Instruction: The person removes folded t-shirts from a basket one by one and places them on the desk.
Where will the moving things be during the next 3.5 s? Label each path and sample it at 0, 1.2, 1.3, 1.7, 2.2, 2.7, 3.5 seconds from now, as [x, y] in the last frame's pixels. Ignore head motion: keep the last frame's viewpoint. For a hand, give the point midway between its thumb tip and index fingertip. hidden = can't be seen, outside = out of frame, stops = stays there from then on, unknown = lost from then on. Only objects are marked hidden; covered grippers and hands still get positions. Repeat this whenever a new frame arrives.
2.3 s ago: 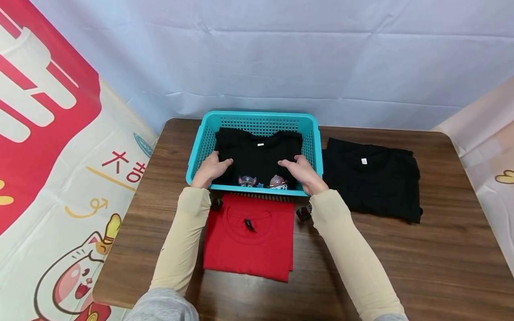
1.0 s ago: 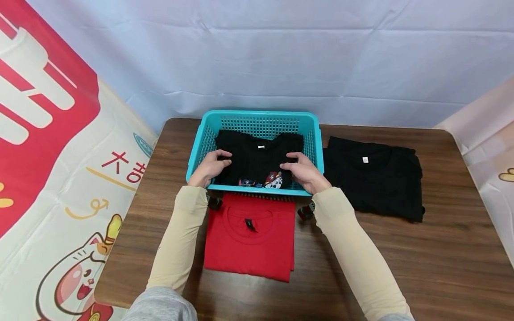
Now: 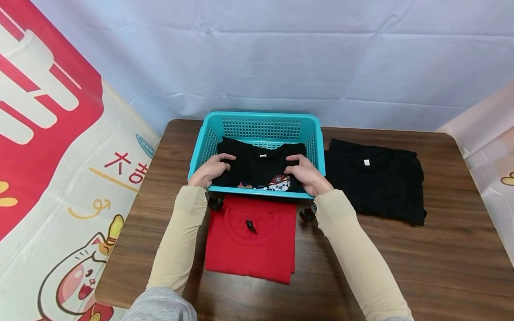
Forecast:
left hand: [238, 162] [236, 162] [236, 161] [235, 158] [234, 156] [235, 155] [228, 147]
right hand: [292, 164] [290, 165] [290, 165] [292, 164] [294, 163] [294, 160] [300, 151]

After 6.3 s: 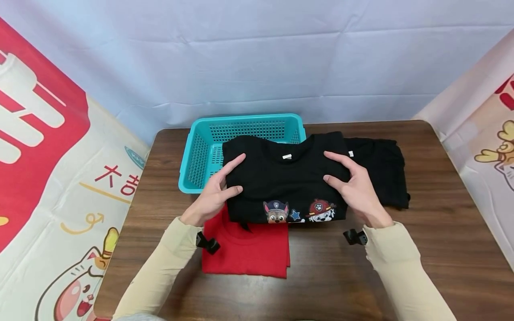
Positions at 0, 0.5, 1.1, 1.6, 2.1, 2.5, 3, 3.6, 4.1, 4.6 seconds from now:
black t-shirt with cartoon dog print: [286, 181] [296, 187] [309, 197] [321, 202] [336, 213] [346, 221] [358, 232] [362, 244] [364, 251] [366, 256]
left hand: [250, 172] [257, 173] [270, 184] [278, 191] [295, 205] [303, 215] [317, 226] [325, 238] [325, 243] [325, 245]
right hand: [329, 164] [340, 170] [355, 177] [370, 187] [388, 201] [400, 212] [414, 225] [412, 235] [410, 238] [411, 243]

